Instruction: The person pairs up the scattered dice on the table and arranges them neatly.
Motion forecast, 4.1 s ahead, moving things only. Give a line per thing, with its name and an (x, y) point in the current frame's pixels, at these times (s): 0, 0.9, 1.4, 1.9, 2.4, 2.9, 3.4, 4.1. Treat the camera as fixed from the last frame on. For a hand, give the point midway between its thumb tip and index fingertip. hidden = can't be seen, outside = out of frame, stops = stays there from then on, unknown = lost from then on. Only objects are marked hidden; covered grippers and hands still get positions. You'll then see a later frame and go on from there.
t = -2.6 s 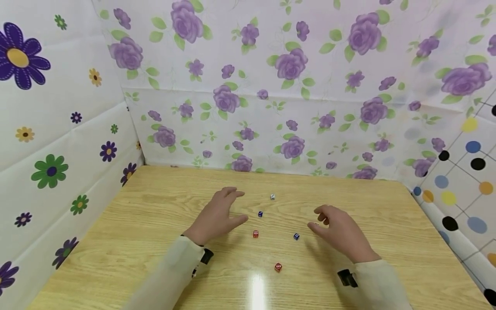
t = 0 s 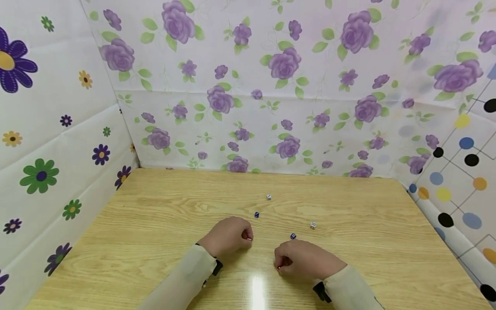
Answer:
red die: (249, 239) (253, 247) (258, 254) (258, 256) (260, 257) (265, 265) (266, 267) (268, 270)
red die: (279, 268) (287, 258) (284, 258) (285, 258) (284, 258) (278, 266) (278, 267) (275, 270)
left hand: (247, 239) (251, 247) (255, 254) (254, 255) (256, 257) (260, 265) (260, 265) (263, 268)
right hand: (275, 266) (281, 255) (280, 256) (280, 254) (280, 258) (276, 265) (277, 265) (273, 268)

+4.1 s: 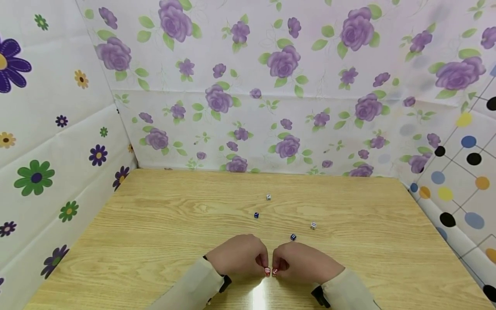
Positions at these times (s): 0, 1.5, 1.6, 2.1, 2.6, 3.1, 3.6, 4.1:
left hand: (262, 269) (264, 271) (264, 271) (263, 271) (263, 272) (253, 240) (245, 216) (243, 215)
right hand: (272, 270) (271, 270) (271, 270) (272, 271) (271, 272) (285, 246) (292, 227) (294, 225)

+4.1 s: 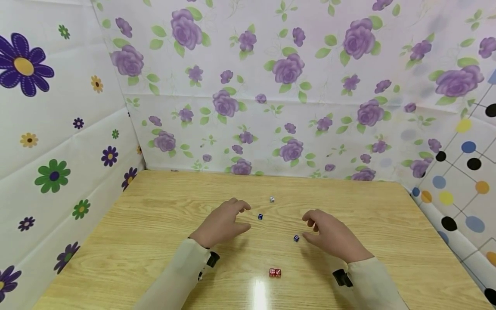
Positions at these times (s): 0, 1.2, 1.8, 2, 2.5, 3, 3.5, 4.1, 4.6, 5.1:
blue die: (260, 216) (260, 216) (260, 216) (260, 216) (260, 216) hidden hidden hidden hidden (265, 231)
left hand: (248, 216) (246, 216) (251, 218) (252, 217) (257, 212) (261, 218) (258, 222) (255, 226) (262, 229) (260, 230)
right hand: (298, 226) (298, 226) (297, 229) (295, 230) (291, 232) (292, 236) (293, 236) stops

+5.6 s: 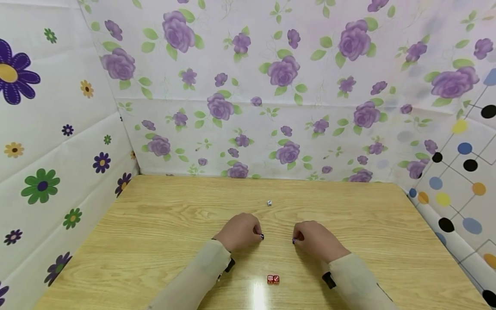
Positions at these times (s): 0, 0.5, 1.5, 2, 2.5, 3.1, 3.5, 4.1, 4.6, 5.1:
blue die: (262, 237) (266, 238) (272, 240) stops
blue die: (294, 240) (290, 240) (285, 240) (285, 240) (284, 240) (278, 240) stops
left hand: (258, 236) (262, 236) (267, 238) (268, 238) unknown
right hand: (290, 239) (287, 238) (284, 239) (282, 239) (281, 238) (276, 238) unknown

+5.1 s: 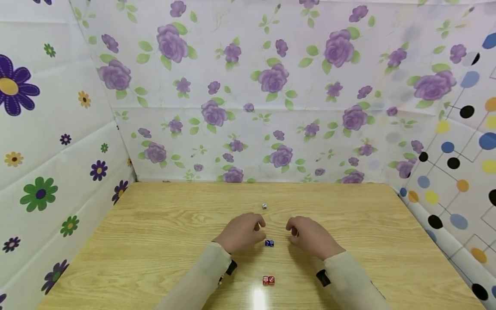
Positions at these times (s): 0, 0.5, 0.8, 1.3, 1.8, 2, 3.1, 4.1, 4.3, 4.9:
white die: (264, 206) (264, 206) (264, 206) (264, 206) (266, 206) (266, 206) hidden hidden (254, 229) (254, 223)
left hand: (261, 229) (255, 217) (255, 217) (260, 209) (265, 205) (266, 207) (259, 220) (252, 227) (250, 229) unknown
right hand: (284, 231) (297, 227) (300, 227) (304, 229) (303, 228) (304, 230) (304, 233) (304, 234) (304, 235) (304, 226)

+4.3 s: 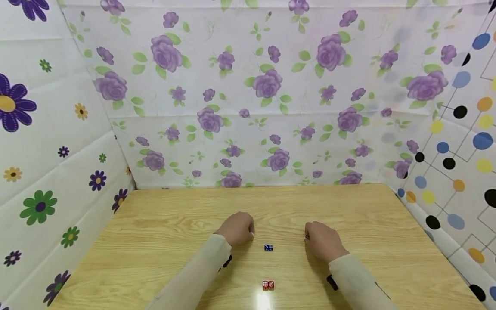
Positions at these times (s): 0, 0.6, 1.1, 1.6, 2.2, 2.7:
white die: (253, 233) (253, 226) (253, 221) (260, 222) stops
white die: (305, 238) (300, 229) (296, 222) (278, 223) (278, 223) (274, 223)
right hand: (302, 238) (302, 229) (292, 223) (276, 224) (276, 223) (272, 223)

